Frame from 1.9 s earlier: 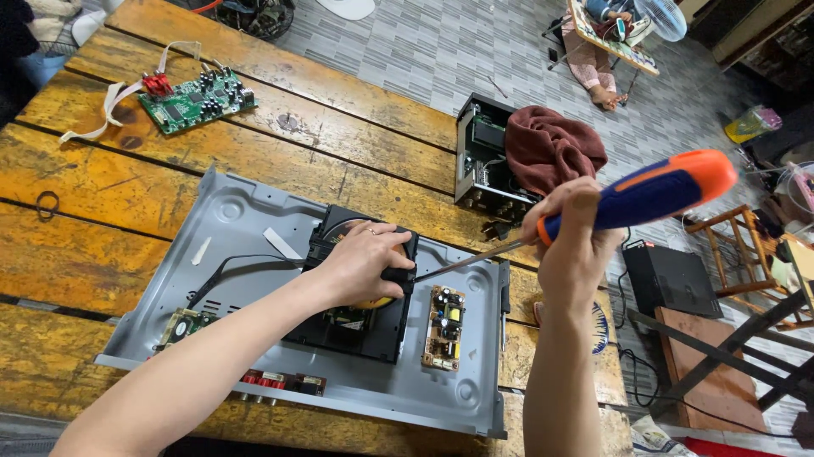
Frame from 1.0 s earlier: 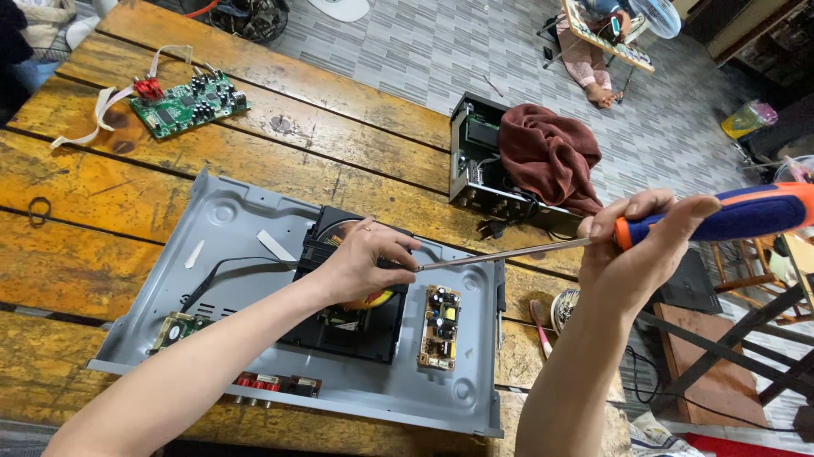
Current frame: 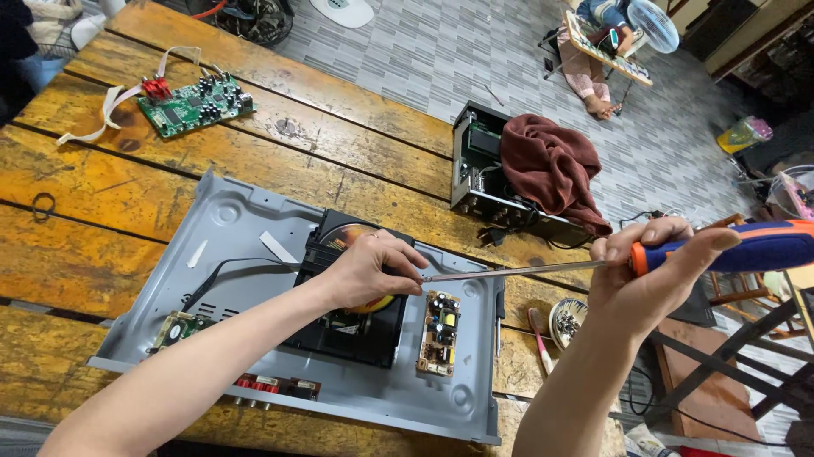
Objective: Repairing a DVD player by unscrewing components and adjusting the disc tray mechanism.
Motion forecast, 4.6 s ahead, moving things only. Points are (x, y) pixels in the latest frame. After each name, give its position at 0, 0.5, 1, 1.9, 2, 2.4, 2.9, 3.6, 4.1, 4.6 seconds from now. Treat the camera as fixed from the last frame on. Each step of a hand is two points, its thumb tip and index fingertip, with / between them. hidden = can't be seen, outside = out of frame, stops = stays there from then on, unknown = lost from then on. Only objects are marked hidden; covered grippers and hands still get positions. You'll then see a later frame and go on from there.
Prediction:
long blue and orange screwdriver: (636, 259) (626, 257) (608, 262) (582, 260) (583, 260) (578, 257) (560, 264) (570, 263) (585, 262) (575, 258)
left hand: (421, 291)/(420, 286) (421, 295)/(417, 289) (419, 299)/(416, 292) (411, 290)/(410, 285) (411, 290)/(408, 285) (411, 291)/(408, 283) (412, 291)/(410, 283) (413, 292)/(412, 282) (408, 304)/(413, 275) (408, 302)/(411, 277)
right hand: (731, 247)/(647, 241) (716, 240)/(637, 237) (678, 249)/(616, 245) (631, 246)/(598, 247) (631, 248)/(600, 250) (621, 242)/(592, 246) (582, 258)/(569, 258) (609, 240)/(581, 254) (632, 243)/(601, 251) (606, 243)/(586, 244)

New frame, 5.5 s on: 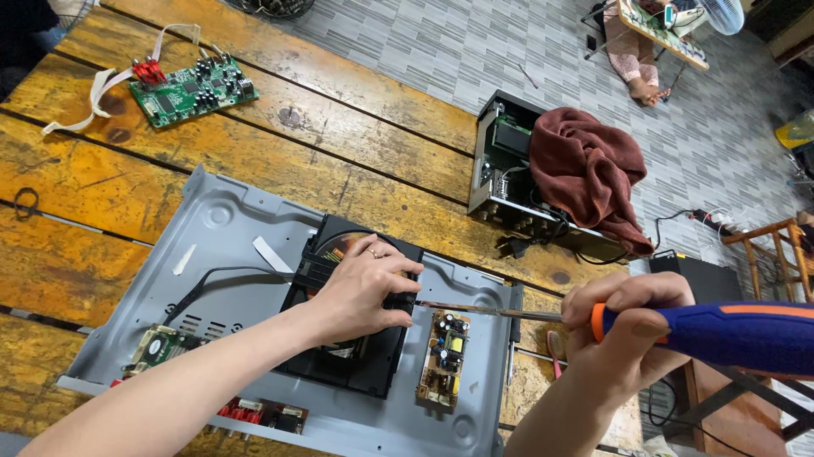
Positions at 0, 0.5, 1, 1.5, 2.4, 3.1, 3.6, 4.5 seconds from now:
long blue and orange screwdriver: (610, 324) (610, 323) (616, 321) (621, 318) (621, 289) (609, 279) (686, 309) (705, 329)
tiny metal screw: hidden hidden hidden hidden hidden (432, 296) (425, 291) (425, 261)
left hand: (412, 326)/(416, 299) (411, 325)/(415, 299) (417, 320)/(420, 297) (418, 306)/(416, 305) (412, 294)/(416, 296) (431, 305)/(436, 294) (424, 307)/(430, 291) (407, 271)/(424, 265)
right hand: (650, 319)/(618, 304) (646, 314)/(615, 300) (644, 292)/(613, 304) (643, 305)/(613, 299) (596, 270)/(604, 261) (577, 259)/(574, 264) (701, 289)/(688, 272) (770, 331)/(725, 315)

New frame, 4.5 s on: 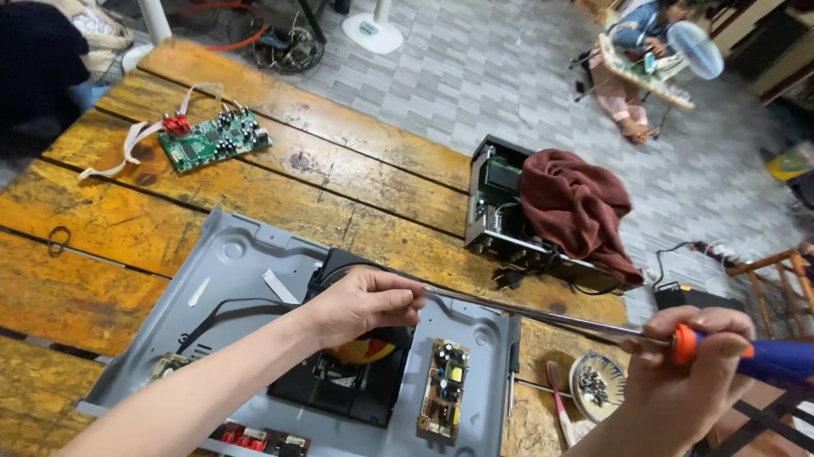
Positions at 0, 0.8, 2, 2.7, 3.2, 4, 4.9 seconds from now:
long blue and orange screwdriver: (680, 344) (674, 342) (665, 336) (671, 362) (693, 350) (676, 355) (677, 355)
tiny metal screw: (425, 288) (420, 300) (418, 303) (425, 324) (440, 333) stops
left hand: (408, 297)/(424, 292) (405, 304)/(415, 299) (407, 304)/(419, 300) (416, 325)/(425, 322) (428, 334)/(438, 333) stops
right hand: (734, 343)/(700, 331) (731, 332)/(692, 324) (716, 319)/(682, 316) (730, 369)/(692, 347) (750, 365)/(704, 327) (698, 329)/(664, 318) (691, 332)/(661, 323)

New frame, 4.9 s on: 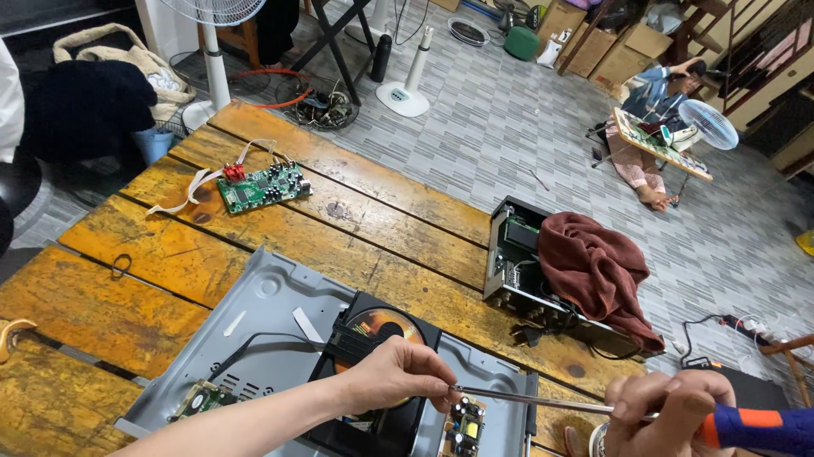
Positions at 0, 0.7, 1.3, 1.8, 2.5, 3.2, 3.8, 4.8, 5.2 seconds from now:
long blue and orange screwdriver: (693, 424) (685, 416) (631, 369) (619, 361) (614, 361) (613, 366) (614, 366) (603, 356) (589, 345)
tiny metal screw: (455, 388) (451, 382) (447, 376) (441, 375) (440, 374) (440, 374) (443, 375) hidden hidden
left hand: (448, 387)/(455, 385) (441, 385)/(453, 361) (421, 399)/(432, 369) (421, 396)/(430, 370) (422, 397)/(428, 370) (421, 395)/(429, 369) (427, 396)/(438, 369) (440, 388)/(438, 379) (443, 385)/(443, 382)
right hand: (704, 400)/(676, 391) (703, 394)/(675, 394) (610, 338)/(603, 353) (601, 339)/(585, 345) (594, 337)/(579, 344) (589, 344)/(576, 351) (586, 341)/(576, 350) (557, 358)/(568, 339) (555, 363)/(593, 290)

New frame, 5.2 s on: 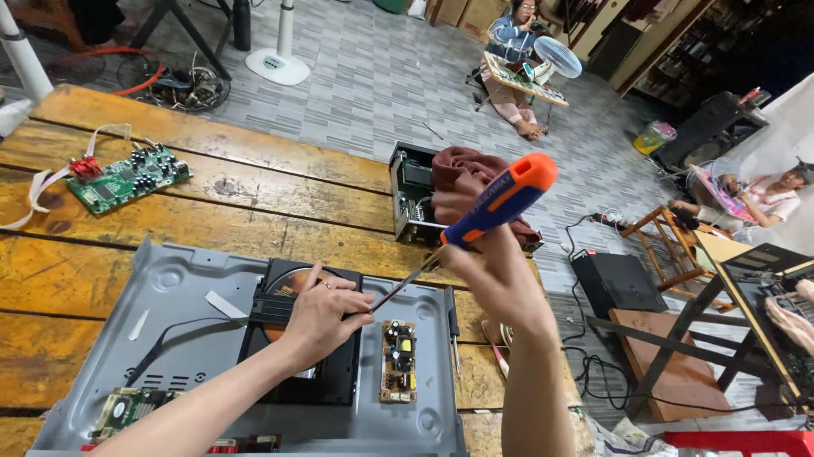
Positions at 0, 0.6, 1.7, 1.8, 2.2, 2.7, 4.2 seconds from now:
long blue and orange screwdriver: (463, 230) (439, 225) (456, 237) (457, 238) (473, 236) (472, 240) (546, 390)
right hand: (440, 250)/(458, 187) (448, 202)/(498, 130) (479, 205)/(540, 151) (481, 203)/(539, 152) (490, 208)/(545, 157) (484, 214)/(542, 160) (567, 427)/outside

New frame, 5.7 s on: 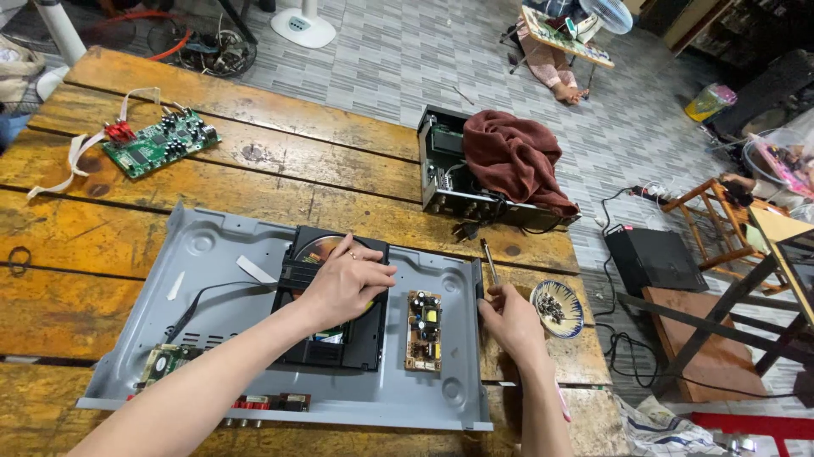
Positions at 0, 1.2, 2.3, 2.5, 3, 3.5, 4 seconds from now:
small black screwdriver: (480, 298) (434, 253) (422, 253) (422, 253) (417, 253) stops
right hand: (479, 306)/(490, 295) (430, 264)/(433, 246) (422, 263)/(423, 251) stops

